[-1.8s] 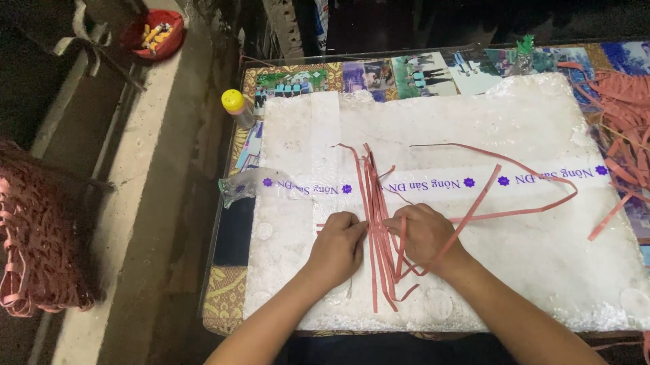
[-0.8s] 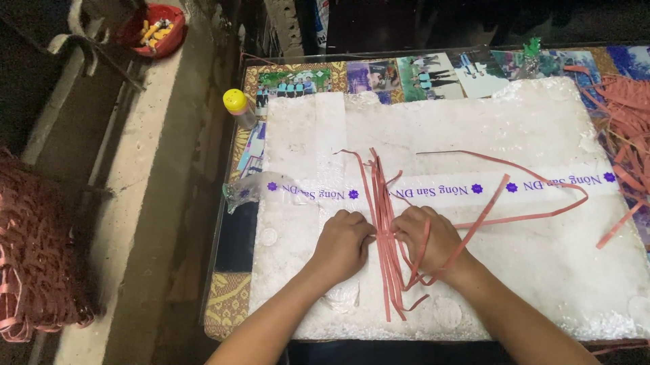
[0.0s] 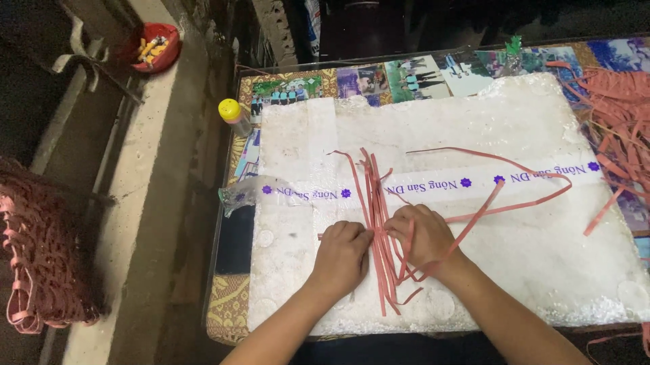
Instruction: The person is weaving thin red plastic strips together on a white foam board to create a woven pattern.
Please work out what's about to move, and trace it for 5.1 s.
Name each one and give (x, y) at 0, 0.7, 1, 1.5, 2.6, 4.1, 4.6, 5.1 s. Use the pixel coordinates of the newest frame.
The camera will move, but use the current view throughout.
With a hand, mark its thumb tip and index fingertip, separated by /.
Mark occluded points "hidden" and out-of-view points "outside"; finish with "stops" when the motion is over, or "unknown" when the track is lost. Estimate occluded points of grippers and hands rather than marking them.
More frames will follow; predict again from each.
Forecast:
left hand: (367, 244)/(372, 235) (396, 268)/(391, 235) (397, 266)/(395, 238) (394, 267)/(394, 241) (394, 270)/(384, 237) (394, 271)/(387, 239) stops
right hand: (390, 231)/(391, 233) (400, 227)/(391, 229) (405, 228)/(395, 227) (403, 228)/(395, 231) (400, 239)/(394, 230) (396, 241)/(390, 233) (394, 241)/(390, 235) (393, 232)/(385, 229)

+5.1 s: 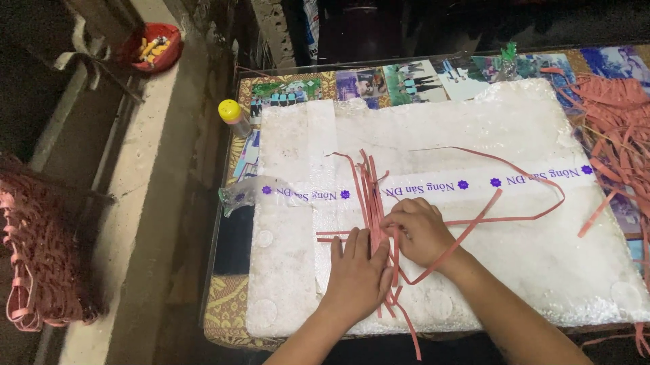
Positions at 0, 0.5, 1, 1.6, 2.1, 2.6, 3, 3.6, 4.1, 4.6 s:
thin red plastic strip: hidden hidden hidden hidden (628, 181) outside outside outside outside outside
left hand: (391, 268)/(385, 240) (389, 269)/(385, 234) (388, 268)/(386, 235) (378, 265)/(376, 242) stops
right hand: (391, 230)/(382, 227) (384, 236)/(377, 233) (381, 234)/(376, 231) (510, 214)/(507, 205) (621, 180)/(621, 176) outside outside outside outside outside

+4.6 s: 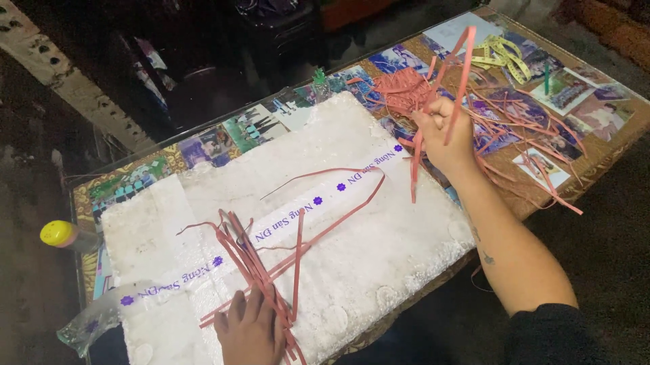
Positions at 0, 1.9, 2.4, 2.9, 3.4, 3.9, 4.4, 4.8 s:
thin red plastic strip with a folded tip: hidden hidden (512, 121) (498, 36) (324, 192) (338, 215) (338, 231) (309, 235)
left hand: (281, 314)/(270, 287) (241, 297)/(225, 286) (247, 249)/(224, 240) (283, 306)/(273, 299) (292, 302)/(280, 276) (285, 307)/(271, 282) stops
right hand: (419, 113)/(425, 121) (509, 123)/(508, 119) (514, 127)/(512, 125) (493, 50)/(494, 51) (324, 206)/(323, 203) (343, 224)/(354, 194) (317, 272)/(312, 255) (301, 254)/(294, 254)

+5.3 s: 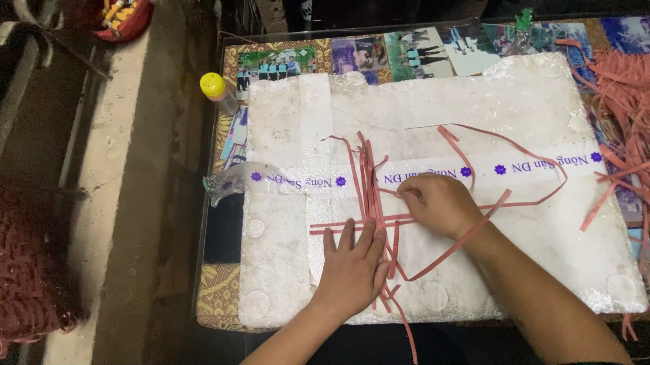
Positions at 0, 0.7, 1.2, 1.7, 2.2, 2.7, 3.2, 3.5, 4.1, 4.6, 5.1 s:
thin red plastic strip with a folded tip: (457, 199) (454, 180) (455, 180) (457, 182) (450, 190) (446, 192) (447, 195) (445, 192) (444, 184) (440, 181) (425, 180)
right hand: (409, 193)/(400, 195) (390, 183)/(382, 193) (393, 188)/(387, 196) (399, 190)/(390, 200) (398, 199)/(395, 211) (397, 200)/(397, 213) (398, 203)/(397, 214) (393, 193)/(398, 210) (383, 196)/(384, 205) (384, 194)/(380, 203) (388, 198)/(379, 202)

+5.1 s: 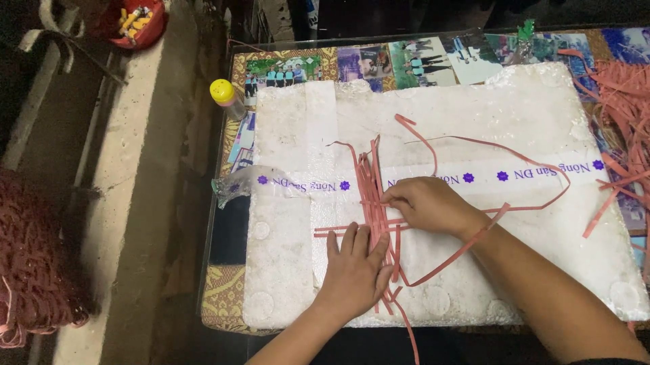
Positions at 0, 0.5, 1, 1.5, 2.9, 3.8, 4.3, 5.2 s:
thin red plastic strip with a folded tip: (429, 185) (416, 181) (422, 187) (443, 198) (438, 208) (439, 204) (431, 212) (429, 214)
left hand: (392, 265)/(385, 235) (392, 266)/(386, 235) (392, 266)/(385, 236) (392, 267)/(385, 236) (391, 266)/(385, 237) (393, 267)/(386, 236) (391, 267)/(386, 237) (357, 256)/(363, 230)
right hand: (392, 202)/(383, 205) (394, 203)/(394, 196) (405, 202)/(405, 208) (399, 202)/(400, 216) (392, 212)/(390, 219) (412, 202)/(412, 215) (395, 211)/(399, 222) (367, 256)/(366, 216)

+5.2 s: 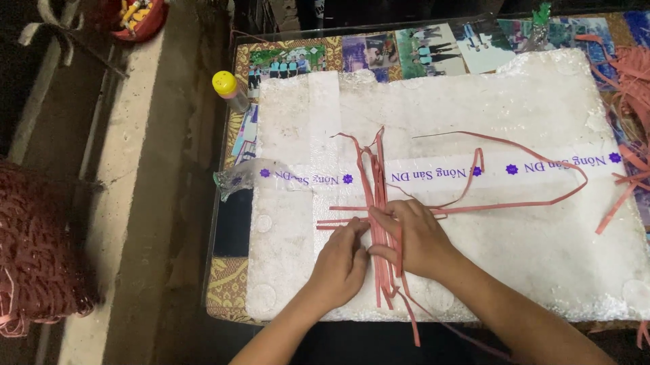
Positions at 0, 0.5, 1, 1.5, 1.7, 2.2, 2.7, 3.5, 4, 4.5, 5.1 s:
thin red plastic strip with a folded tip: (433, 207) (433, 207) (433, 207) (433, 207) (433, 207) (433, 207) (433, 207) (422, 194) stops
thin red plastic strip with a curled tip: (368, 198) (367, 195) (368, 198) (361, 200) (356, 203) (355, 206) (354, 209) (353, 213) (354, 215) (361, 199) (361, 199)
left hand: (360, 250)/(367, 224) (347, 157)/(342, 148) (344, 139)/(349, 138) (349, 195)/(349, 193) (343, 202)/(342, 201) (339, 192)/(338, 195) (337, 206)/(342, 209) (331, 215)/(337, 223) (343, 229)/(344, 231) (364, 236)/(353, 206) (393, 252)/(379, 220)
right hand: (371, 250)/(370, 210) (369, 255)/(370, 214) (370, 254)/(371, 214) (370, 252)/(370, 214) (370, 253)/(371, 213) (372, 252)/(369, 210) (371, 251)/(368, 211) (371, 249)/(370, 209) (371, 248)/(372, 208) (371, 249)/(370, 209) (398, 238)/(381, 222)

